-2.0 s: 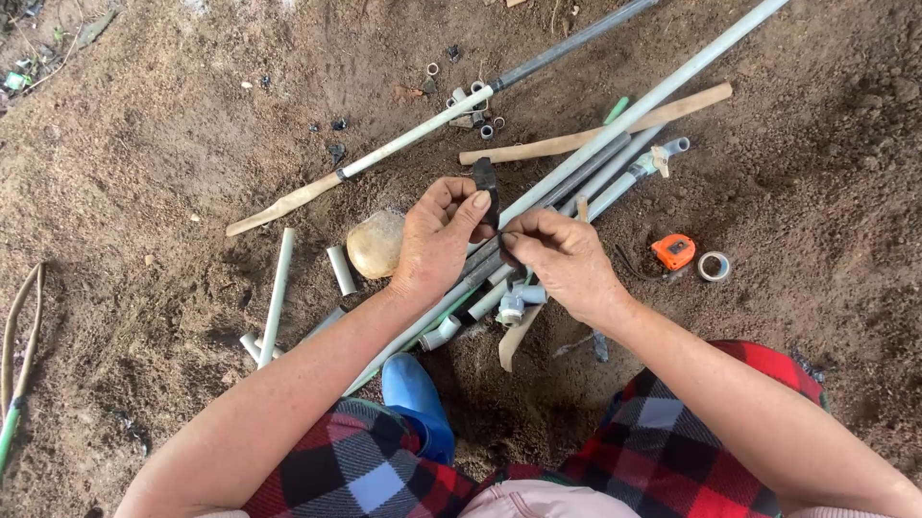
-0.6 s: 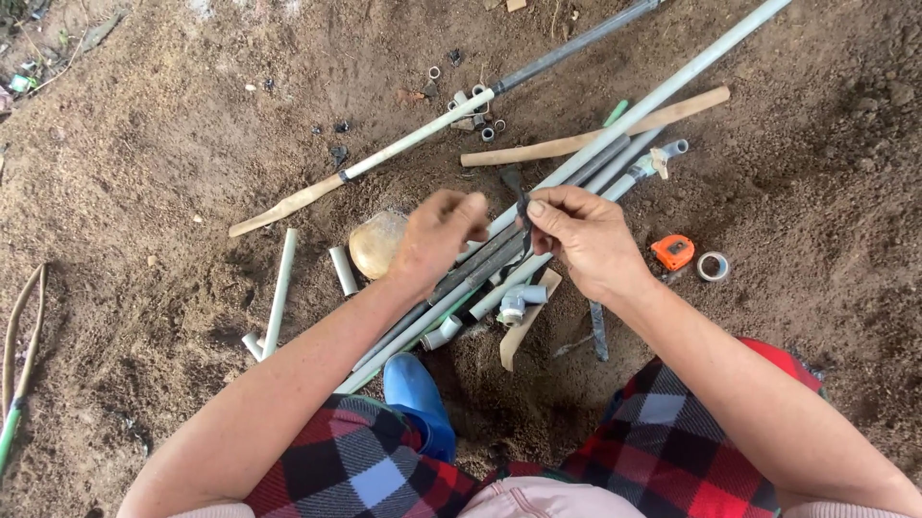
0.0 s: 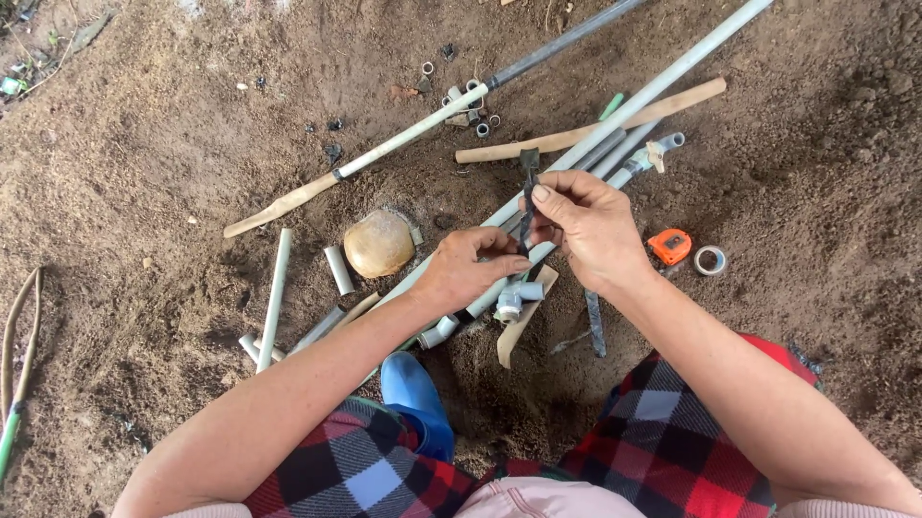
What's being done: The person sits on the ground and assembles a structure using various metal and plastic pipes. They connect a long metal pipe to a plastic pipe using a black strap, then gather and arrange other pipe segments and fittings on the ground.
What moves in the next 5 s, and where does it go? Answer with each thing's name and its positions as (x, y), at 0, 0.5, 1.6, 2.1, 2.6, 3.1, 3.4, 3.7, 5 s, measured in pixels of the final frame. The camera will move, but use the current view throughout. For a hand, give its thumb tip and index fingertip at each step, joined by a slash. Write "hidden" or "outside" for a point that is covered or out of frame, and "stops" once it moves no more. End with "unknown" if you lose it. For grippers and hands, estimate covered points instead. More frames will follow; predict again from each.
black rubber strap: (527, 209) (543, 197) (550, 199) (555, 195) (553, 195) (558, 193) (559, 192) (535, 209) (517, 221)
left hand: (527, 266)/(515, 255) (503, 252)/(500, 242) (523, 247)/(509, 238) (514, 238)/(514, 248) (514, 256)/(511, 261) (504, 254)/(502, 238) (492, 250)/(498, 243) (485, 240)/(490, 242) (507, 247)/(499, 228)
right hand: (532, 187)/(531, 182) (564, 159)/(561, 159) (585, 151)/(581, 153) (602, 137)/(600, 142) (599, 140)/(598, 144) (612, 134)/(608, 140) (614, 134)/(610, 138) (589, 163)/(594, 174) (531, 201)/(541, 193)

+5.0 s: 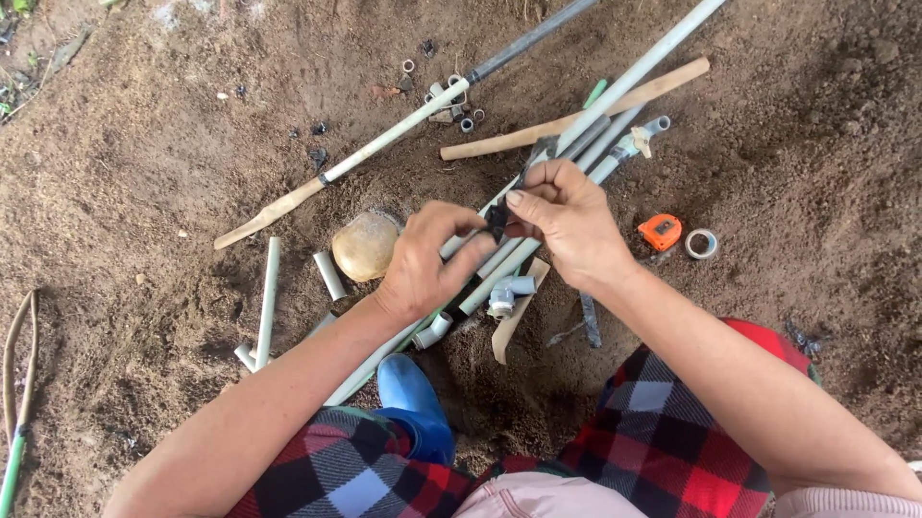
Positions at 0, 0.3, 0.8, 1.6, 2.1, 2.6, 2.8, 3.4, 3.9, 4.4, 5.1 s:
black rubber strap: (500, 213) (491, 227) (493, 222) (529, 177) (491, 210) (495, 210) (493, 210) (487, 209) (482, 209) (482, 213) (490, 214)
left hand: (490, 241)/(481, 222) (477, 217)/(482, 215) (506, 249)/(491, 242) (484, 247)/(476, 234) (494, 221)/(485, 215) (490, 228)/(480, 226) (488, 234)/(479, 230) (477, 226)/(477, 216) (474, 219)/(475, 219) (469, 209)/(477, 213) (476, 225)/(480, 220)
right hand: (514, 192)/(524, 183) (502, 205)/(512, 192) (509, 199)/(520, 186) (547, 154)/(567, 151) (506, 192)/(525, 196) (506, 191)/(529, 185) (507, 190)/(527, 184) (506, 199)/(510, 190) (491, 229)/(487, 199) (497, 226)/(490, 224) (493, 236)/(490, 242)

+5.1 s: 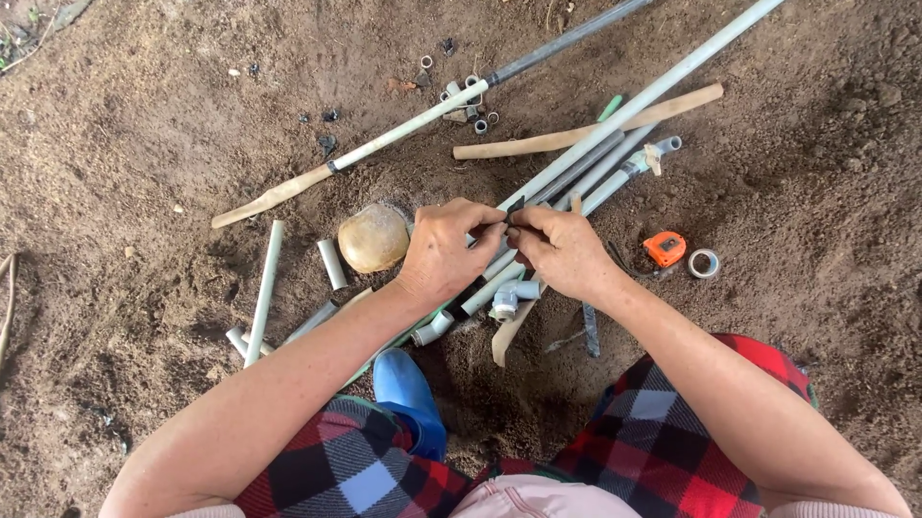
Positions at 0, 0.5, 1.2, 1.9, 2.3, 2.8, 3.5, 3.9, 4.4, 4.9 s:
black rubber strap: (511, 213) (508, 216) (494, 215) (481, 229) (502, 243) (513, 245) (504, 221) (500, 218) (499, 220) (478, 199)
left hand: (498, 223)/(503, 218) (494, 229)/(497, 224) (446, 197)/(450, 192) (467, 231)/(472, 224) (478, 240)/(488, 239) (520, 252)/(513, 227) (474, 217)/(478, 207) (447, 181)/(478, 188) (426, 165)/(483, 196) (451, 176)/(454, 180)
right hand: (512, 235)/(508, 241) (516, 237)/(504, 232) (531, 238)/(519, 238) (548, 251)/(535, 200) (523, 257)/(510, 251) (523, 258)/(517, 257) (546, 230)/(538, 234) (540, 229)/(529, 231) (536, 234)/(529, 235) (524, 241)/(523, 244)

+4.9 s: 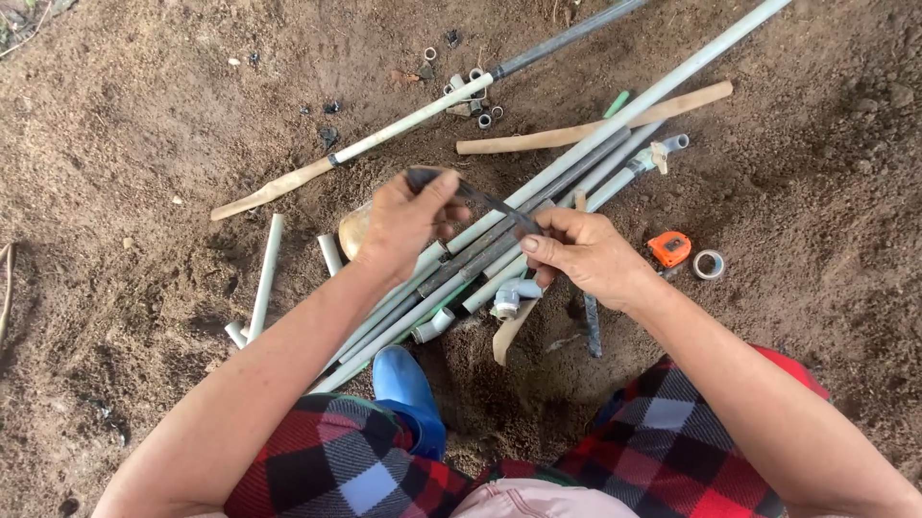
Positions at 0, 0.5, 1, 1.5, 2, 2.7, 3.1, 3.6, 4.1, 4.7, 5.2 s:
black rubber strap: (478, 196) (453, 189) (436, 174) (414, 183) (405, 177) (339, 149) (355, 163) (378, 185) (287, 229) (283, 243) (239, 227)
long gray plastic pipe with elbow: (396, 331) (396, 331) (396, 331) (396, 331) (396, 331) (396, 331) (396, 331) (396, 331) (396, 331) (363, 342) (354, 339)
dark metal blade with tubular handle: hidden hidden hidden hidden hidden (498, 232) (498, 232) (498, 232) (498, 232) (520, 231) (510, 230)
left hand: (451, 172)/(454, 176) (412, 149)/(413, 153) (357, 126)/(366, 136) (332, 119)/(336, 128) (312, 108)/(318, 120) (213, 92)/(212, 88) unknown
right hand: (524, 239)/(524, 243) (522, 242)/(521, 247) (522, 235)/(513, 243) (513, 265)/(516, 256) (521, 264)/(511, 258) (606, 205)/(605, 201) (583, 233)/(577, 223) (622, 270)/(632, 255) (512, 264)/(510, 266) (484, 280)/(479, 264) (468, 276)/(466, 265)

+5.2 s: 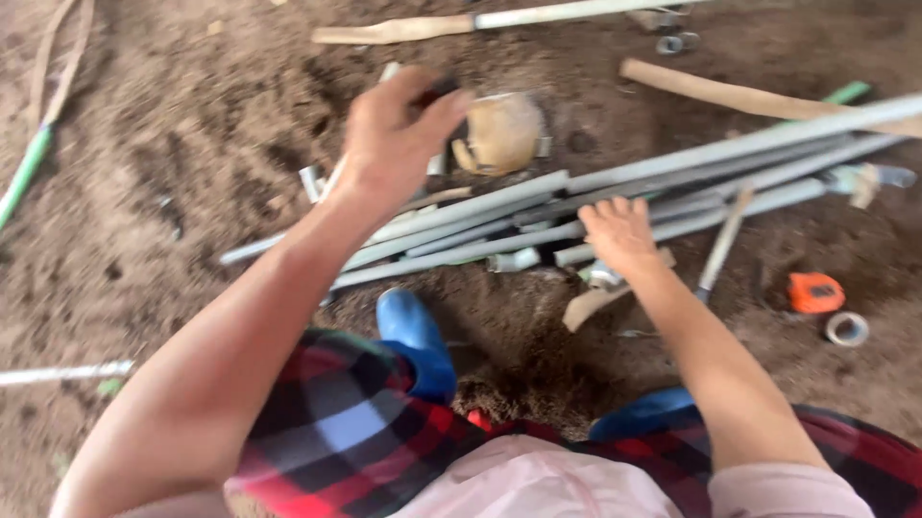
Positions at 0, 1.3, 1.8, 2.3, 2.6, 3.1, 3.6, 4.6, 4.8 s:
black rubber strap: (444, 98) (563, 74) (558, 59) outside (564, 90) hidden hidden (582, 267) (595, 266)
long gray plastic pipe with elbow: (454, 256) (473, 14) outside outside outside outside (356, 12) outside outside
dark metal blade with tubular handle: (670, 210) (845, 241) (836, 305) (774, 233) (744, 270) (748, 266) (717, 296) (836, 333) (833, 339)
left hand: (458, 105)/(453, 87) (581, 106)/(566, 95) (574, 79)/(564, 97) (589, 133)/(582, 117) (554, 204)/(526, 210) (603, 212)/(607, 202) (638, 227)/(655, 209) (623, 233)/(630, 217) (661, 212)/(657, 150)
right hand: (589, 236)/(592, 223) (727, 212)/(733, 156) (701, 243)/(714, 187) (722, 232)/(734, 191) (683, 277)/(687, 226) (702, 278)/(698, 224) (681, 301)/(682, 201) (750, 238)/(747, 159) (755, 234)/(748, 169)

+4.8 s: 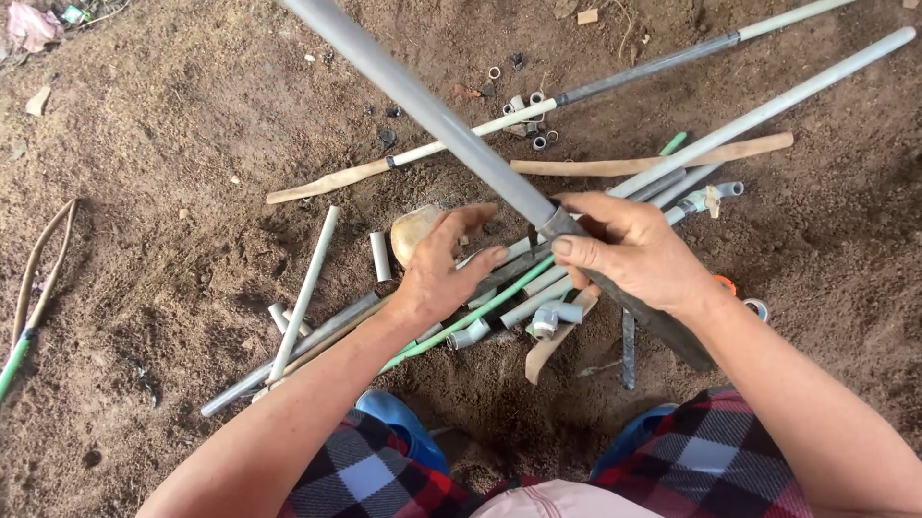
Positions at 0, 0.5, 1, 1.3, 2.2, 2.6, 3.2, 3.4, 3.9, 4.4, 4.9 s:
black rubber strap: (477, 303) (492, 289) (478, 299) (464, 283) (427, 277) (388, 257) (390, 205) (391, 203) (417, 242) (443, 282) (436, 268)
long gray plastic pipe with elbow: (403, 95) (320, 105) (242, 118) (252, 128) (264, 135) (264, 148) (276, 149) (280, 150) (277, 152) (273, 133) (311, 89)
dark metal blade with tubular handle: (631, 299) (616, 319) (555, 262) (559, 260) (623, 269) (596, 244) (596, 236) (640, 254) (641, 261) (626, 275) (564, 264)
left hand: (502, 250)/(490, 210) (508, 254)/(510, 214) (478, 237)/(487, 215) (462, 231)/(465, 206) (407, 198)/(411, 183) (349, 171)/(360, 162) (372, 170)/(375, 167) (375, 172)/(370, 165) (394, 187)/(384, 180) (437, 197)/(425, 195) (451, 217)/(452, 207)
right hand: (556, 245)/(538, 206) (532, 270)/(516, 227) (533, 274)/(529, 218) (531, 273)/(535, 221) (541, 264)/(543, 219) (569, 250)/(567, 213) (561, 238)/(561, 198) (562, 238)/(558, 203) (555, 249)/(553, 212) (539, 264)/(535, 223) (535, 275)/(525, 238)

